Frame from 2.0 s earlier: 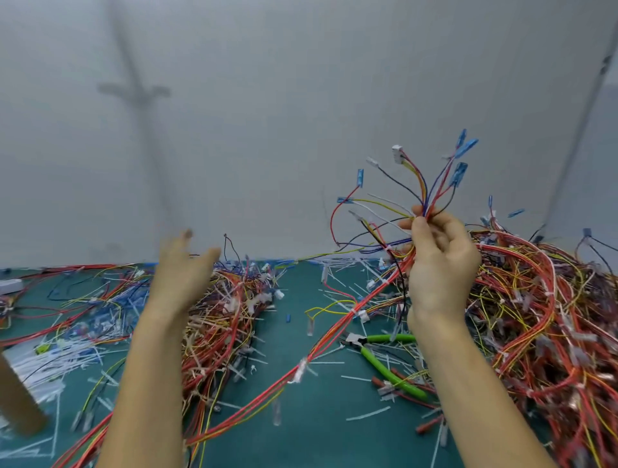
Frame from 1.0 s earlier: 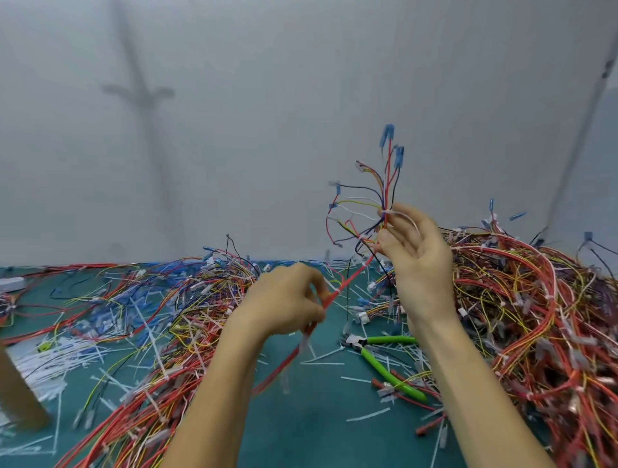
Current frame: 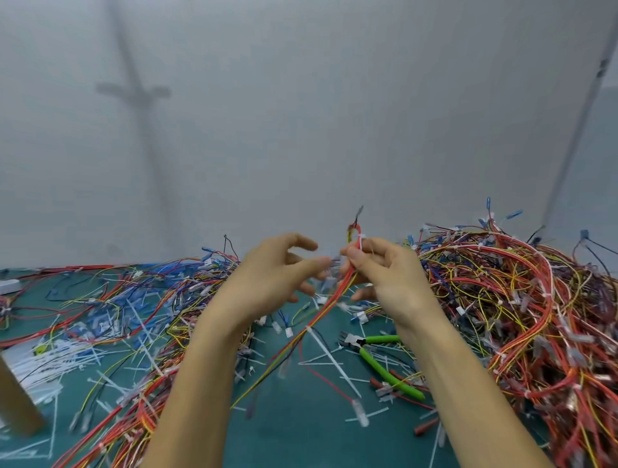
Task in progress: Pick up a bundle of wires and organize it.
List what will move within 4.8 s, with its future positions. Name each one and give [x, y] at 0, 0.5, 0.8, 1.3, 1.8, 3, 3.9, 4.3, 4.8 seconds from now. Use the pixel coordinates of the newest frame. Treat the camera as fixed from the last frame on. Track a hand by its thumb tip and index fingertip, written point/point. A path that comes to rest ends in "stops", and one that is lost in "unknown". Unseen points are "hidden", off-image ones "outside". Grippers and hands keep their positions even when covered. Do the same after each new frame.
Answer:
multicolored wire harness with blue connectors: [348, 275] [387, 271] [393, 263] [366, 271] [331, 287] [354, 274] [334, 271] [373, 279] [400, 269]
bunch of red and yellow harnesses with long zip ties: [181, 347] [181, 347] [202, 341] [156, 340] stops
left hand: [328, 255]/[322, 247] [299, 294]/[300, 307] [286, 308]/[280, 315] [244, 300]/[227, 298] [262, 216]/[302, 245] [341, 273]/[324, 299] [311, 221]/[321, 221] [289, 193]/[291, 204] [293, 293]/[290, 263]
right hand: [346, 248]/[340, 252] [383, 223]/[370, 225] [392, 221]/[380, 220] [363, 239]/[350, 237] [327, 270]/[314, 265] [352, 243]/[348, 240] [342, 238]/[334, 235] [358, 225]/[355, 232] [417, 208]/[399, 213]

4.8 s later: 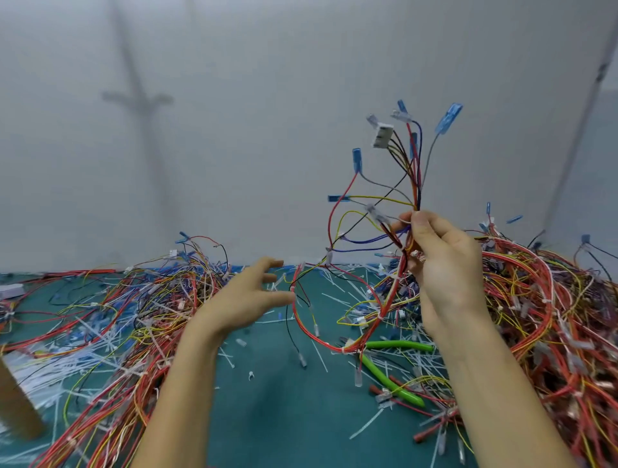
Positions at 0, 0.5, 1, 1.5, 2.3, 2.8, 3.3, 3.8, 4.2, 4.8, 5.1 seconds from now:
multicolored wire harness with blue connectors: [399, 275] [396, 285] [408, 274] [379, 277] [342, 283] [368, 278] [375, 278] [356, 275] [333, 274] [347, 264] [354, 268]
left hand: [293, 298]/[290, 268] [231, 239]/[217, 225] [273, 360]/[279, 359] [280, 278]/[291, 282] [287, 199]/[309, 230] [323, 248]/[327, 255] [307, 250]/[309, 232] [342, 273]/[347, 252] [336, 252]/[329, 226] [296, 229]/[299, 232] [325, 282]/[310, 272]
right hand: [415, 214]/[397, 219] [412, 223]/[399, 225] [459, 203]/[440, 205] [401, 215]/[384, 221] [340, 249]/[321, 244] [377, 229]/[364, 226] [387, 230]/[377, 228] [366, 225]/[361, 215] [360, 227]/[345, 216] [340, 249]/[333, 247] [352, 237]/[343, 239]

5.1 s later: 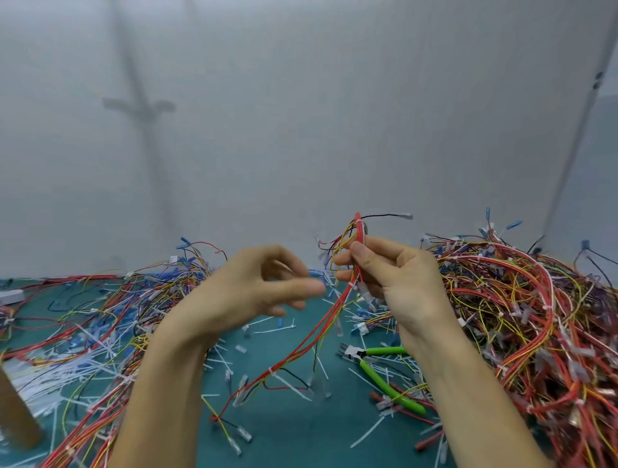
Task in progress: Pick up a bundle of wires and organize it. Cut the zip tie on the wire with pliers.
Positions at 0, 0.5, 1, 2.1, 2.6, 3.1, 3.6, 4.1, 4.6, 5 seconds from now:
multicolored wire harness with blue connectors: [354, 275] [387, 255] [367, 261] [352, 276] [305, 294] [299, 283] [371, 298] [359, 298] [344, 302] [333, 296]
left hand: [325, 289]/[310, 279] [288, 324]/[291, 333] [278, 245]/[299, 256] [305, 230]/[325, 272] [288, 224]/[313, 240] [311, 250]/[311, 239] [352, 307]/[360, 283] [296, 228]/[317, 246] [326, 249]/[323, 253] [293, 226]/[295, 227]
right hand: [352, 244]/[343, 246] [396, 220]/[383, 223] [380, 225]/[364, 232] [346, 248]/[339, 238] [301, 302]/[289, 290] [365, 270]/[351, 277] [353, 238]/[344, 240] [341, 236]/[324, 236] [321, 259]/[301, 242] [370, 328]/[366, 323]

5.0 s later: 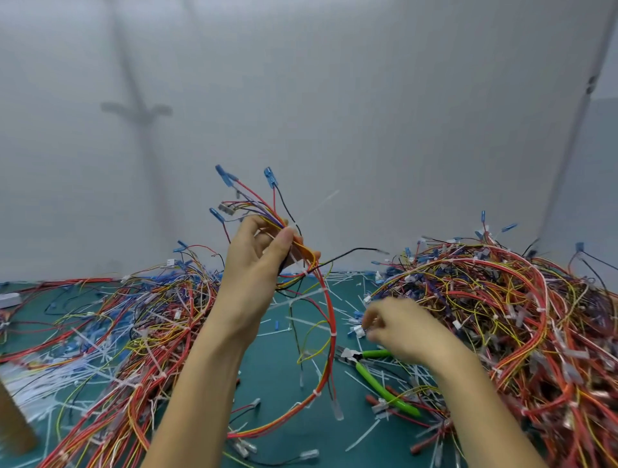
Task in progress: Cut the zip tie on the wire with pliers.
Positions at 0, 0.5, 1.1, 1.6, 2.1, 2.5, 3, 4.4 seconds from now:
multicolored wire harness with blue connectors: [327, 299] [315, 303] [307, 303] [303, 302] [314, 301] [316, 300] [317, 300] [341, 304]
green-handled cutting pliers: [374, 370] [372, 373] [367, 264] [363, 259] [338, 282] [335, 278] [332, 279] [363, 249]
left hand: [288, 229]/[290, 231] [288, 235]/[291, 233] [297, 240]/[296, 231] [293, 240]/[295, 228] [299, 237]/[299, 222] [302, 238]/[302, 223] [302, 237]/[301, 221] [293, 223]/[298, 224]
right hand: [365, 331]/[362, 326] [357, 377]/[370, 348] [363, 262]/[349, 249] [370, 236]/[348, 252] [335, 260]/[326, 286] [333, 259]/[325, 284] [332, 255]/[327, 289] [328, 259]/[341, 249]

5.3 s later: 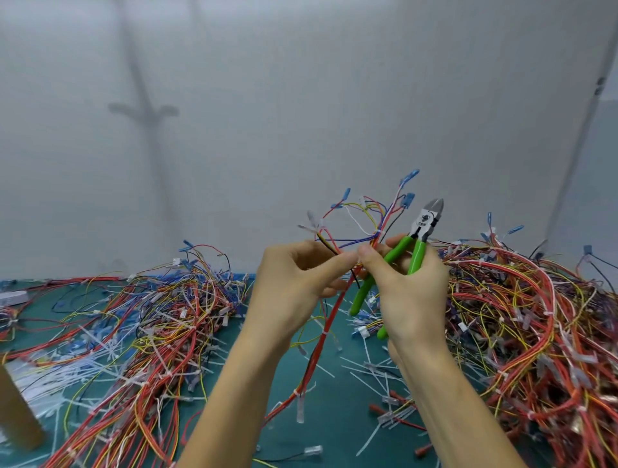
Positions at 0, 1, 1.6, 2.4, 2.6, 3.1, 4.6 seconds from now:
multicolored wire harness with blue connectors: [340, 299] [299, 301] [296, 305] [292, 308] [291, 308] [276, 296] [308, 306]
green-handled cutting pliers: [406, 251] [356, 267] [347, 267] [340, 265] [339, 265] [376, 260] [346, 266]
left hand: [360, 247]/[354, 257] [308, 236]/[322, 229] [311, 239]/[327, 229] [310, 241]/[319, 240] [308, 242]/[317, 240] [270, 227]/[281, 226] [314, 263]/[314, 268]
right hand: [360, 242]/[381, 242] [346, 254]/[363, 287] [343, 257]/[350, 289] [339, 258]/[348, 301] [338, 259]/[347, 302] [350, 235]/[355, 278] [325, 268]/[318, 270]

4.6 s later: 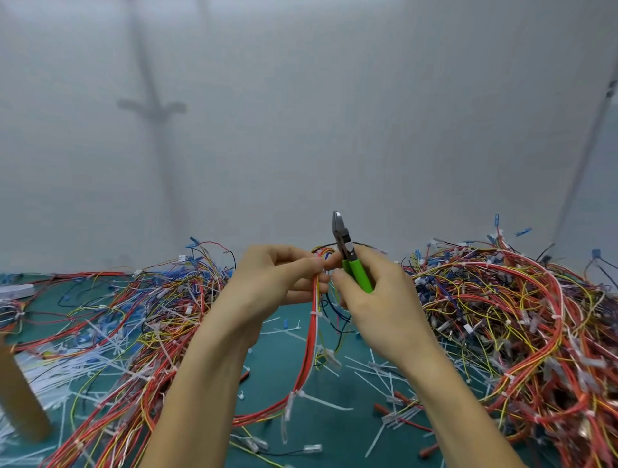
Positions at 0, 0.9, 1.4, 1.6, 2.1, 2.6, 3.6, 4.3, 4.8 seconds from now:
multicolored wire harness with blue connectors: [315, 304] [334, 299] [320, 290] [321, 289] [323, 287] [325, 287] [325, 289] [317, 293] [335, 298]
green-handled cutting pliers: [354, 265] [389, 252] [369, 249] [359, 273] [346, 283] [346, 284] [345, 282] [362, 279] [379, 272]
left hand: [322, 261]/[322, 267] [337, 264]/[337, 257] [313, 244]/[312, 238] [309, 241]/[309, 233] [312, 237]/[310, 228] [318, 237]/[321, 229] [318, 240]/[316, 232] [306, 238]/[310, 231] [316, 240]/[317, 241]
right hand: [333, 267]/[326, 269] [364, 245]/[365, 253] [370, 235]/[360, 272] [360, 248]/[352, 296] [345, 252]/[334, 299] [345, 249]/[332, 297] [344, 250]/[339, 302] [342, 246]/[331, 280] [331, 271]/[349, 267]

